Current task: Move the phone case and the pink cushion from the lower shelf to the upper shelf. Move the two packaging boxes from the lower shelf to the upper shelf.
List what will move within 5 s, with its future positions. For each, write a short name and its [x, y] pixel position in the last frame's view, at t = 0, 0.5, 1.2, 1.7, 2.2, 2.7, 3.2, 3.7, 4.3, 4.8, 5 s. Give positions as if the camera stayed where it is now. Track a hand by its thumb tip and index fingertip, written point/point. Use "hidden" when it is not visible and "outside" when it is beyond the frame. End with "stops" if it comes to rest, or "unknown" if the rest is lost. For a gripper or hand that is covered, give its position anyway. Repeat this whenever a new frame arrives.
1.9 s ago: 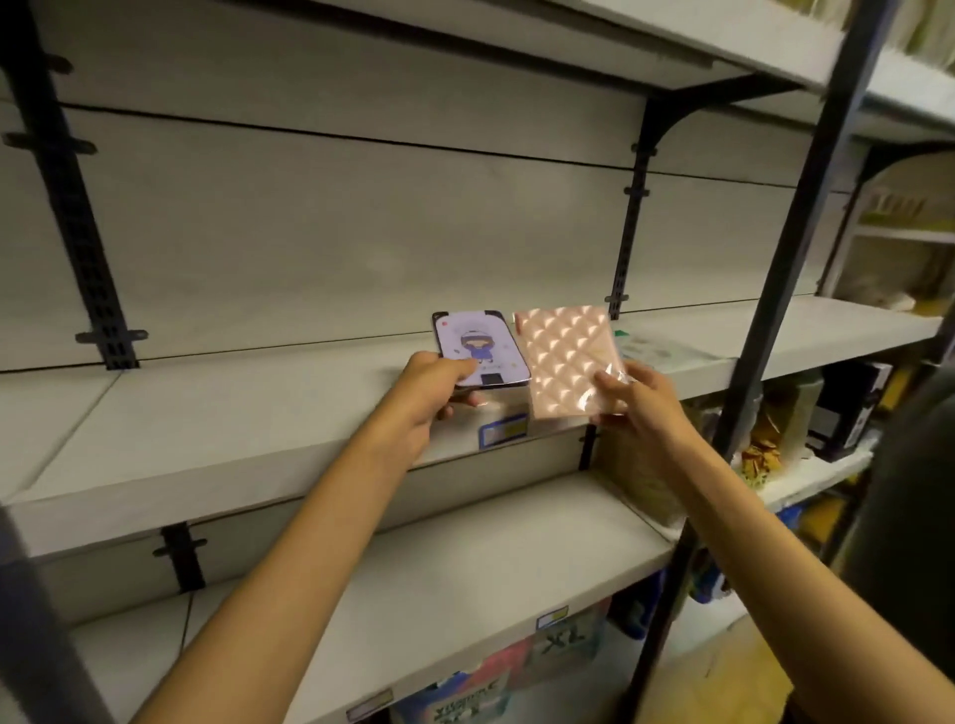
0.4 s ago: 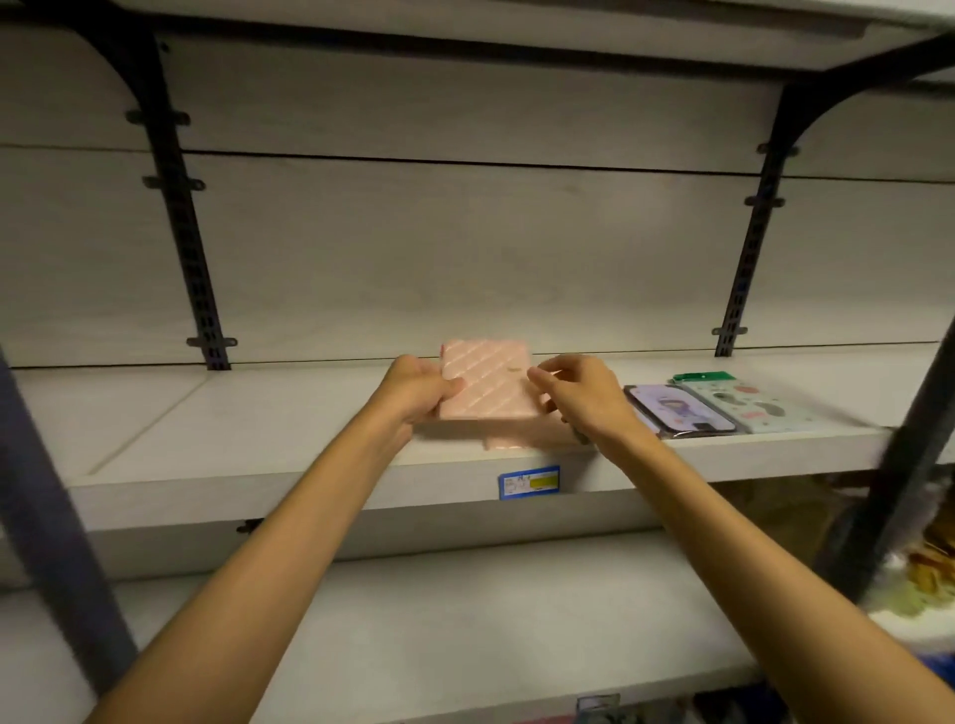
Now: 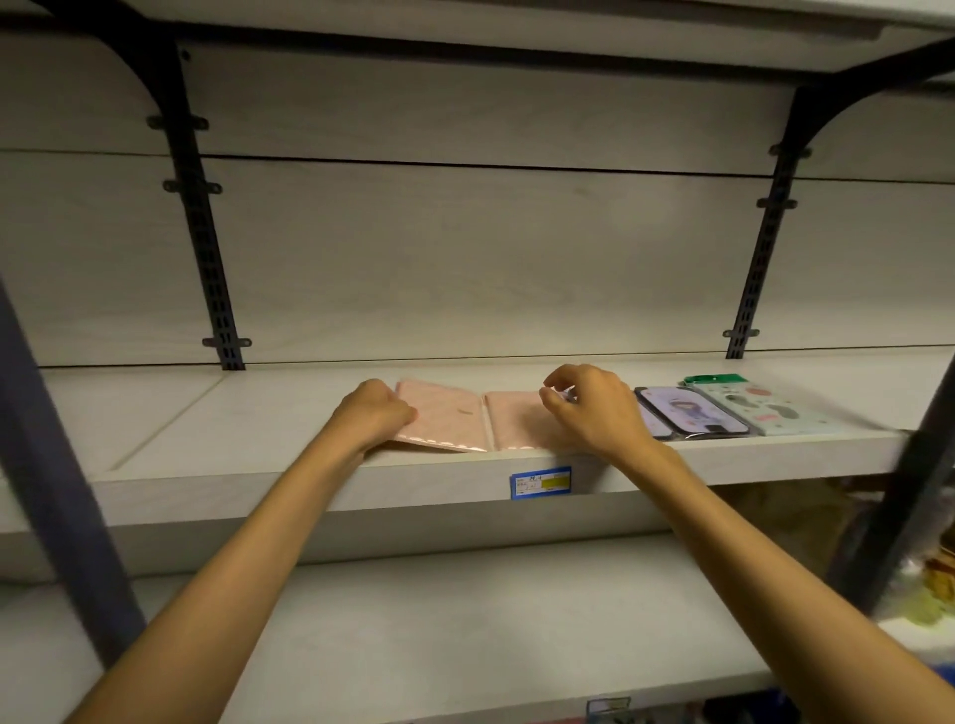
left hand: [407, 411]/[400, 421] [433, 420]/[426, 412] [229, 532]/[245, 497] outside outside outside outside outside outside outside outside
right hand: [542, 387]/[546, 386] [531, 407]/[531, 399] [308, 500]/[298, 481] outside outside outside outside outside outside outside outside

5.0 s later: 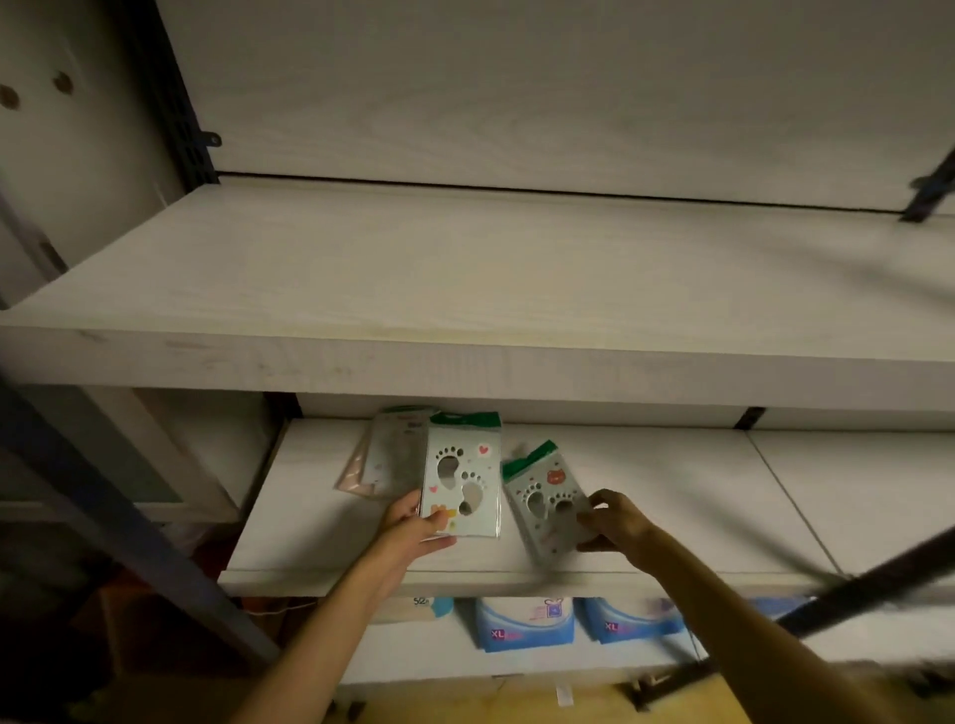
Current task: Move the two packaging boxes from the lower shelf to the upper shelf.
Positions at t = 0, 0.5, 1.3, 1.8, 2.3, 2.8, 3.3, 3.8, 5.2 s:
footprint package with hearts: [461, 476] [616, 510] outside outside outside outside outside outside outside
footprint package with red oval: [548, 502] [712, 530] outside outside outside outside outside outside hidden
left hand: [446, 519]/[442, 497] [596, 559]/[593, 535] outside outside outside outside outside outside outside
right hand: [580, 517]/[582, 510] [761, 585]/[745, 566] outside outside outside outside outside outside outside

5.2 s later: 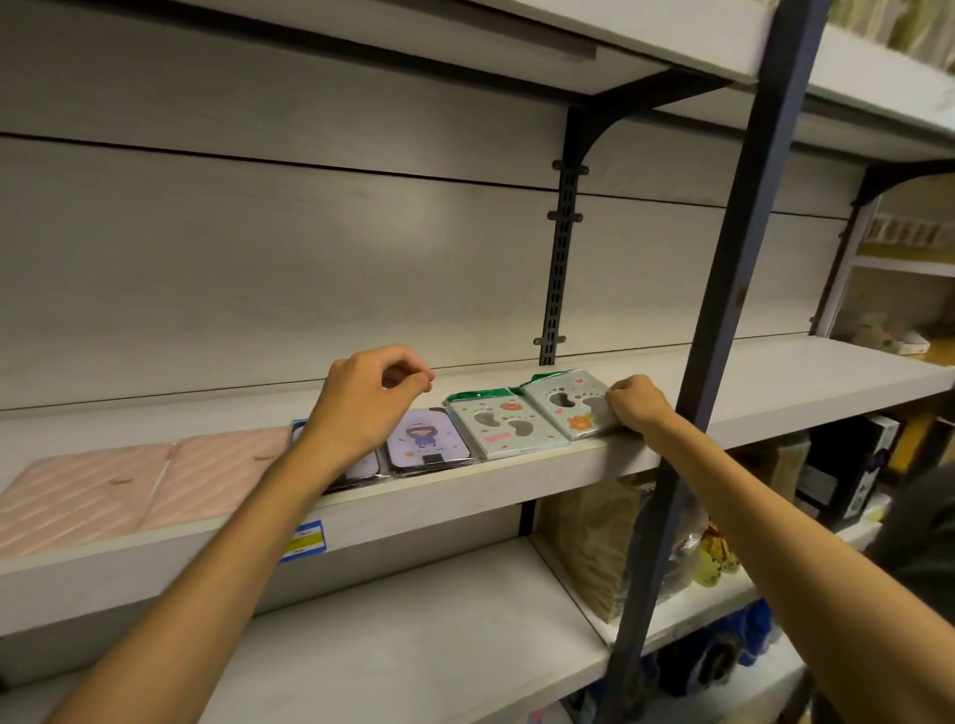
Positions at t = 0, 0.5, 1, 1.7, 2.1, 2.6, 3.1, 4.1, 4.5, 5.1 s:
left hand: [424, 371]/[436, 374] [383, 399]/[393, 397] [169, 472]/[186, 440] outside unknown
right hand: [613, 397]/[605, 403] [592, 404]/[591, 390] [380, 430]/[375, 404] outside outside outside outside outside outside outside

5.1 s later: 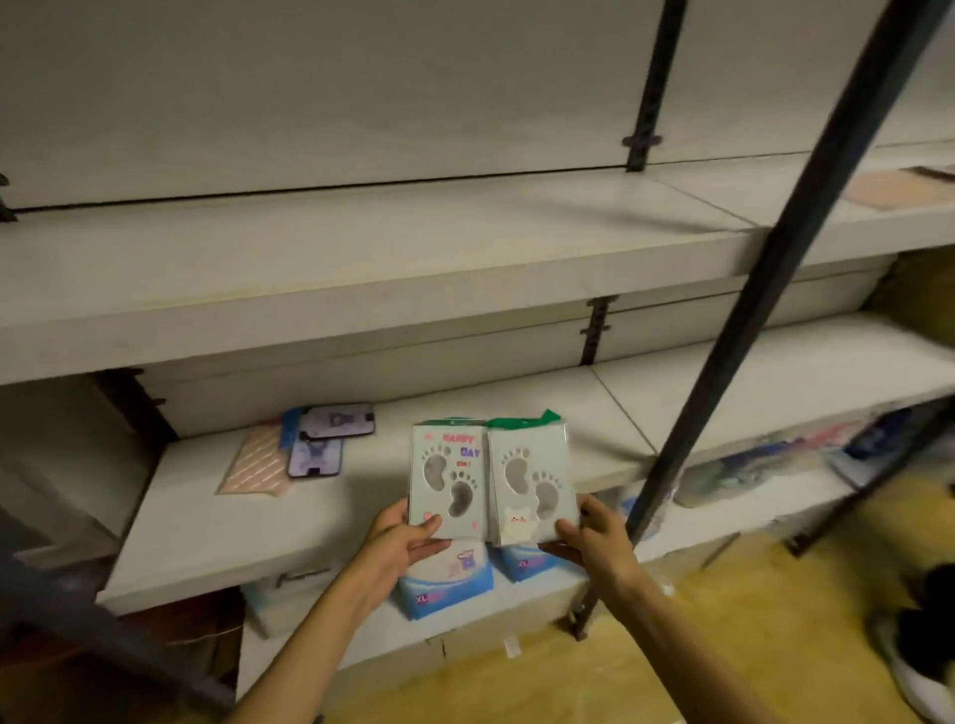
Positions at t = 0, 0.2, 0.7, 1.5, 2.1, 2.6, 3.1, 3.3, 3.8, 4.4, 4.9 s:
Happy Day footprint package: [448, 481] [553, 491] [854, 406] outside outside outside outside stops
footprint package with cream sticker: [531, 481] [632, 500] [914, 423] outside outside outside outside outside outside outside outside
left hand: [443, 524]/[440, 503] [555, 541]/[549, 518] [874, 450]/[864, 420] outside outside outside outside outside outside outside outside/[952, 233]
right hand: [561, 525]/[558, 509] [684, 554]/[676, 535] outside outside outside outside outside outside outside outside outside

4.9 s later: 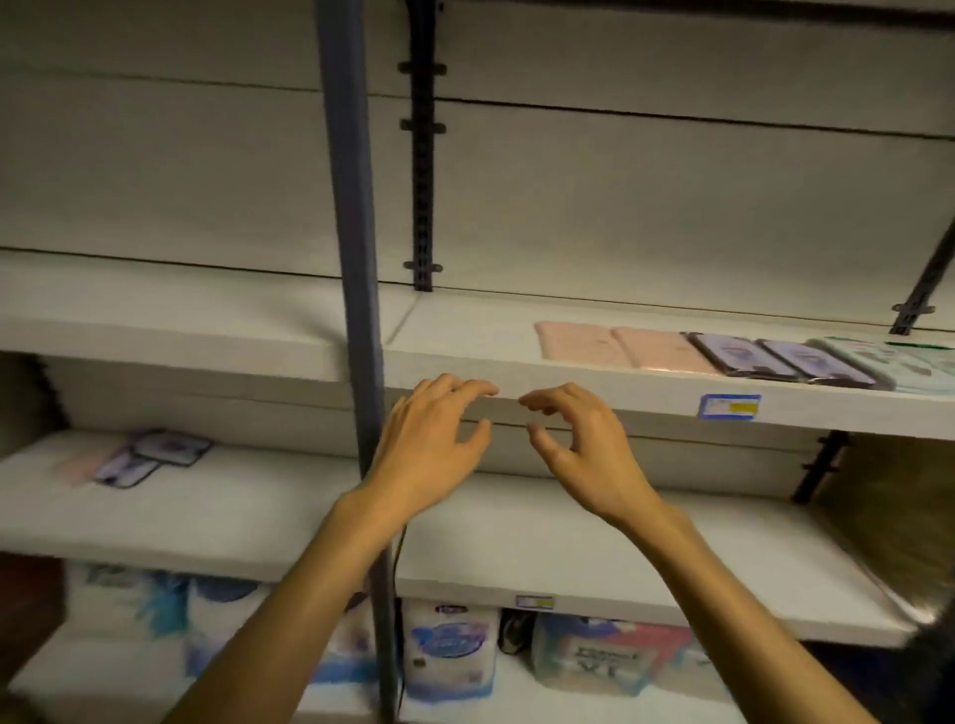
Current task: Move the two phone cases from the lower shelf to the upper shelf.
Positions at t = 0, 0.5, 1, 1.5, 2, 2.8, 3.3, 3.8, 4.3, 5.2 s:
purple phone case with blue header: [125, 470] [125, 470] [125, 470] [125, 470] [125, 470] [41, 467] [36, 468] [71, 464] [149, 511] [466, 446]
purple phone case with blue header: [172, 446] [172, 446] [172, 446] [172, 446] [172, 446] [159, 467] [146, 480] [151, 481] [201, 534] [538, 481]
left hand: [486, 419]/[494, 384] [200, 482]/[218, 454] [79, 484]/[91, 472] [63, 482]/[57, 480] [117, 478]/[92, 471] [24, 492]/[24, 480] [20, 495]/[27, 486] [59, 494]/[81, 476] [124, 561]/[153, 543] [462, 484]/[472, 470]
right hand: [533, 428]/[521, 402] [250, 482]/[248, 463] [160, 465]/[164, 450] [144, 482]/[150, 471] [139, 499]/[154, 487] [138, 482]/[162, 460] [117, 503]/[183, 474] [140, 495]/[148, 497] [190, 568]/[201, 555] [524, 544]/[555, 509]

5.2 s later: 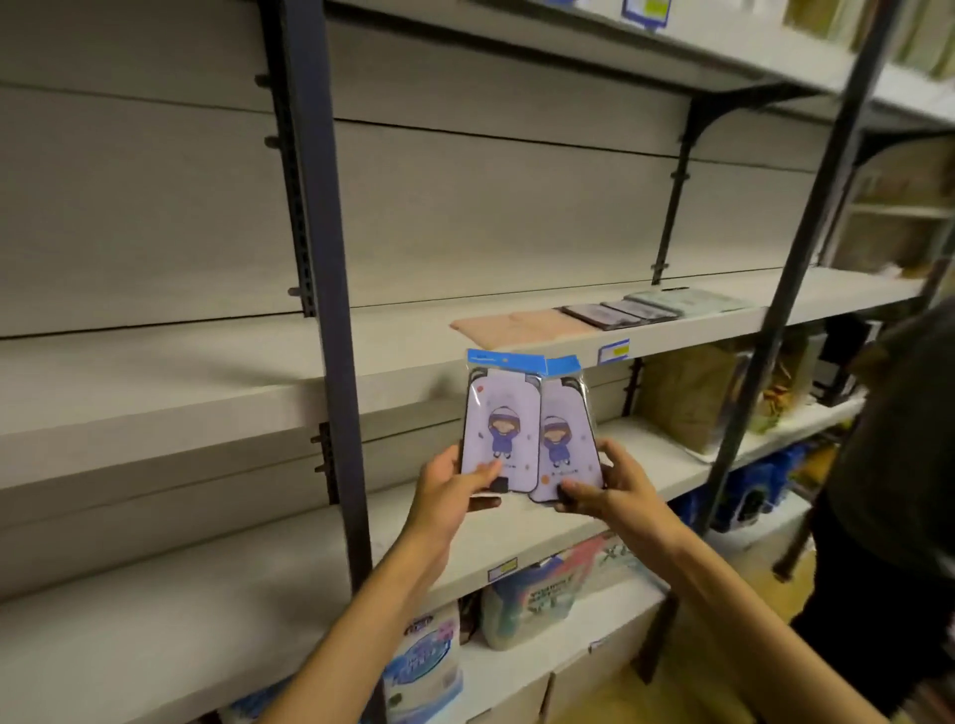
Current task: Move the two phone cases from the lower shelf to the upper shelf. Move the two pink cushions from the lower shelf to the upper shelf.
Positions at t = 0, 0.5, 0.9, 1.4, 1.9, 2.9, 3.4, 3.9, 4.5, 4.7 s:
purple phone case with blue header: [503, 427] [587, 287] [604, 288] [623, 299] [634, 300] [652, 298] hidden hidden hidden hidden
purple phone case with blue header: [563, 434] [631, 289] [653, 283] [654, 298] [661, 296] [697, 290] hidden hidden hidden hidden
left hand: [497, 464]/[499, 450] [581, 311]/[577, 303] [596, 302]/[591, 298] [624, 303]/[578, 302] [631, 309]/[603, 304] [475, 402]/[464, 379] [113, 616]/[115, 565] outside outside outside
right hand: [564, 488]/[570, 454] [637, 321]/[642, 292] [667, 297]/[662, 278] [659, 302]/[648, 300] [665, 301]/[647, 307] [494, 397]/[473, 384] [191, 574]/[180, 551] outside outside outside

